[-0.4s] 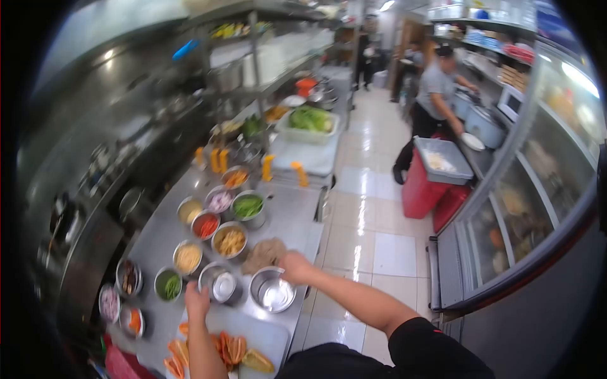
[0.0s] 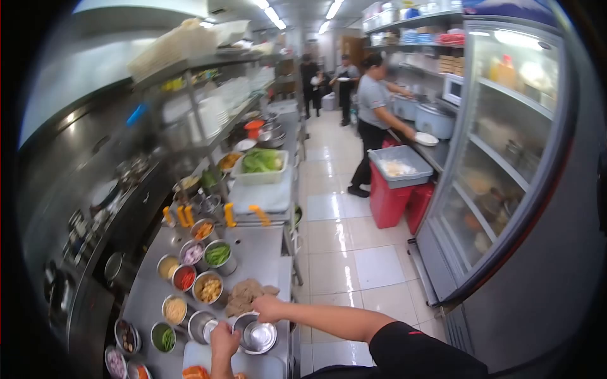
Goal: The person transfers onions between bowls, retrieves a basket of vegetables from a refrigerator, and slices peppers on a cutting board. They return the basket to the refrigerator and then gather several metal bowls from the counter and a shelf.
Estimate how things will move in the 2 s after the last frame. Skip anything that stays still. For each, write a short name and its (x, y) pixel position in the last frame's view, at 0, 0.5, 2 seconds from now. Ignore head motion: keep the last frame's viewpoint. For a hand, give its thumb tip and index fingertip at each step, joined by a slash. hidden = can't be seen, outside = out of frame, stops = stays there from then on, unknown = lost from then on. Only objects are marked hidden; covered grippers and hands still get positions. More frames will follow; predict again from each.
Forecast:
stainless steel bowl: (255, 334) (249, 333) (403, 238)
left hand: (237, 332)/(229, 332) (229, 332)/(223, 331) (316, 271)/(324, 244)
right hand: (261, 320)/(259, 314) (254, 320)/(254, 315) (415, 243)/(423, 225)

